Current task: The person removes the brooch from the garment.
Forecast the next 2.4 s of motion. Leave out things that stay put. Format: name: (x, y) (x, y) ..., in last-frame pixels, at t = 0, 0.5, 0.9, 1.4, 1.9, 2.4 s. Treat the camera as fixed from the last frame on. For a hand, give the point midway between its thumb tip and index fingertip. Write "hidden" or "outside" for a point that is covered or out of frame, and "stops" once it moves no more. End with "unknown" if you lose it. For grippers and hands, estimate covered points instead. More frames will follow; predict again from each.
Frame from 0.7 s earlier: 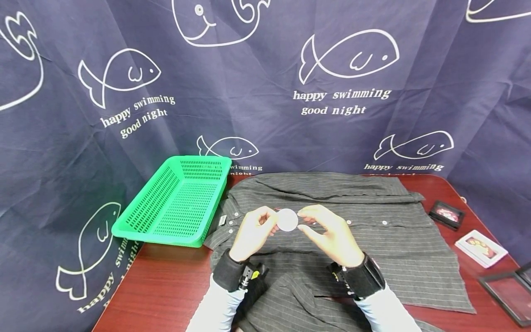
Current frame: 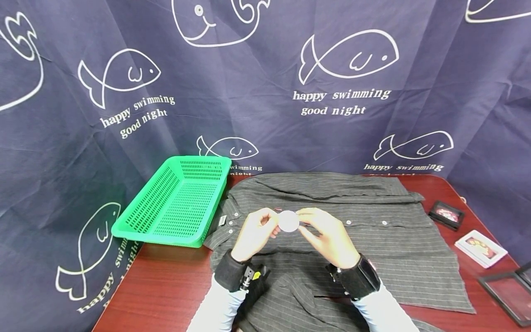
round purple brooch with white back: (288, 220) (289, 221) (290, 219) (305, 210) (338, 201) (378, 206)
right hand: (302, 225) (302, 225) (305, 222) (319, 215) (352, 208) (390, 213)

